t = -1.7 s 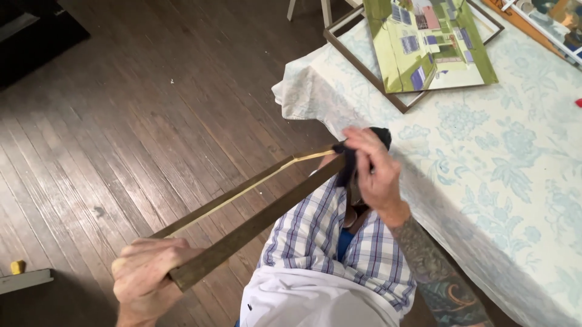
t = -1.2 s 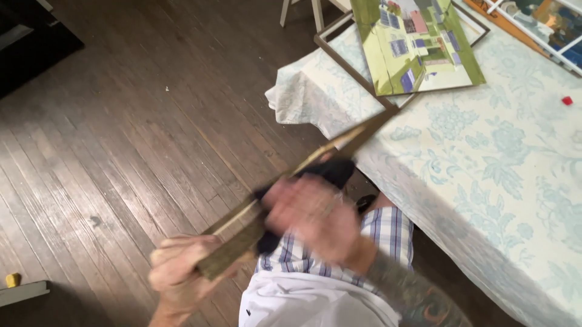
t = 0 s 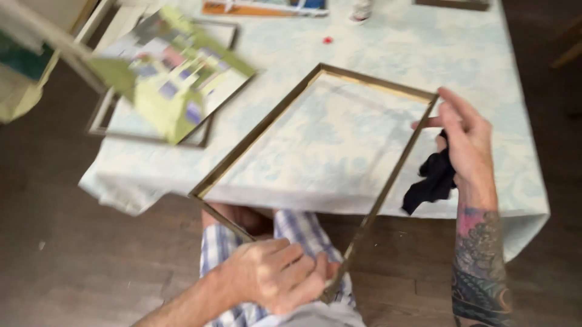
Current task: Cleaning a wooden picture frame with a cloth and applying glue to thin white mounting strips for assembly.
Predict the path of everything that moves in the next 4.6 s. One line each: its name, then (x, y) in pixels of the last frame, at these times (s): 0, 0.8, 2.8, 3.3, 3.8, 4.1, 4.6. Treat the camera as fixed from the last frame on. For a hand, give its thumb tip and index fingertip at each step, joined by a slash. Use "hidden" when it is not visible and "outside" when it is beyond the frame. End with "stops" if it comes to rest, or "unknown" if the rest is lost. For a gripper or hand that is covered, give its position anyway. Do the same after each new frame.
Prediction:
dark wooden picture frame: (316, 173) (336, 130) (335, 142) stops
black cloth: (431, 180) (437, 190) (474, 102) stops
short white strip: hidden outside outside outside outside outside (258, 9)
left hand: (325, 265)/(314, 267) (271, 172)/(268, 166) (205, 173)/(210, 174) (235, 21)/(230, 12) (230, 15)/(228, 8) (229, 16)/(230, 7) (228, 18)/(230, 13)
right hand: (440, 106)/(439, 89) (435, 164)/(441, 164) unknown

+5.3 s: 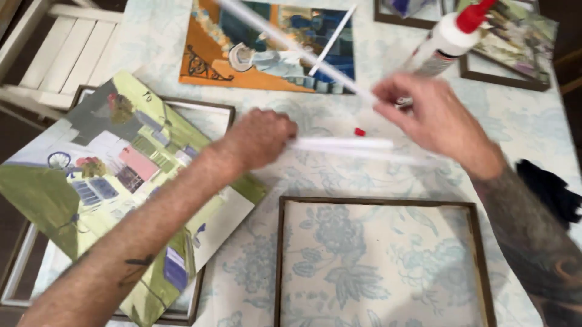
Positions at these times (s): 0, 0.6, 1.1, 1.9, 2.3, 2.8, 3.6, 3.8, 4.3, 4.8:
long white strip: (296, 49) (375, 157) (408, 158) (369, 159) (441, 169) outside outside outside outside outside
long white strip: (359, 154) (369, 182) stops
short white strip: (338, 144) (324, 170) stops
short white strip: (333, 41) (333, 41) (339, 39) (347, 166) (336, 169) stops
white glue bottle with red nozzle: (441, 50) (441, 50) (441, 50) (441, 50) (441, 50) (441, 50) (441, 50) (441, 50) (441, 50) (430, 47)
left hand: (284, 134)/(287, 138) (315, 132)/(315, 132) (314, 62)/(312, 59) (294, 195)/(302, 181) (382, 230)/(400, 218) outside outside outside outside outside
right hand: (376, 104)/(374, 98) (414, 171)/(408, 156) (514, 239)/(510, 219) (404, 166)/(401, 156) (477, 202)/(471, 187) outside outside outside (491, 224)/(429, 197) (438, 81)/(394, 55)

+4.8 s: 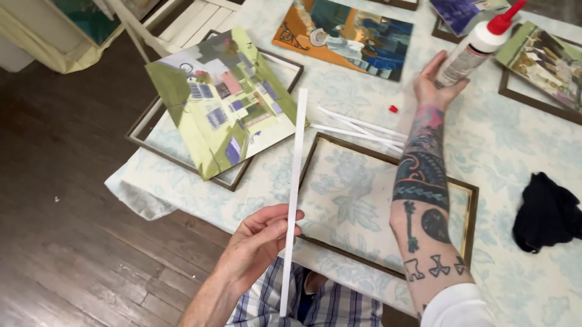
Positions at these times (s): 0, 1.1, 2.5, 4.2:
long white strip: (294, 202) (282, 283) (298, 233) (324, 236)
white glue bottle with red nozzle: (473, 50) (544, 315) (505, 303) outside
left hand: (285, 226)/(292, 207) (289, 287)/(293, 262) (296, 259)/(307, 233) (323, 225)/(330, 198)
right hand: (475, 82)/(442, 55) outside/(551, 274) outside/(511, 258) outside/(504, 305)

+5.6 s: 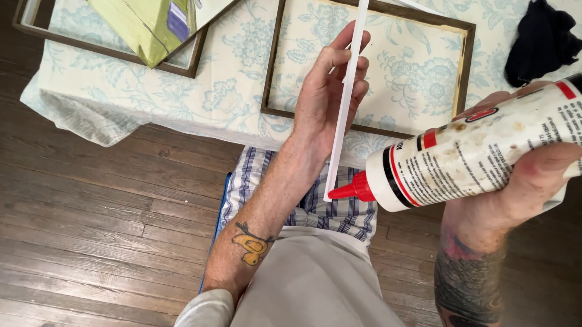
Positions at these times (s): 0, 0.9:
white glue bottle with red nozzle: (477, 150) (485, 131)
right hand: (559, 155)/(537, 91) (579, 131)/(540, 80)

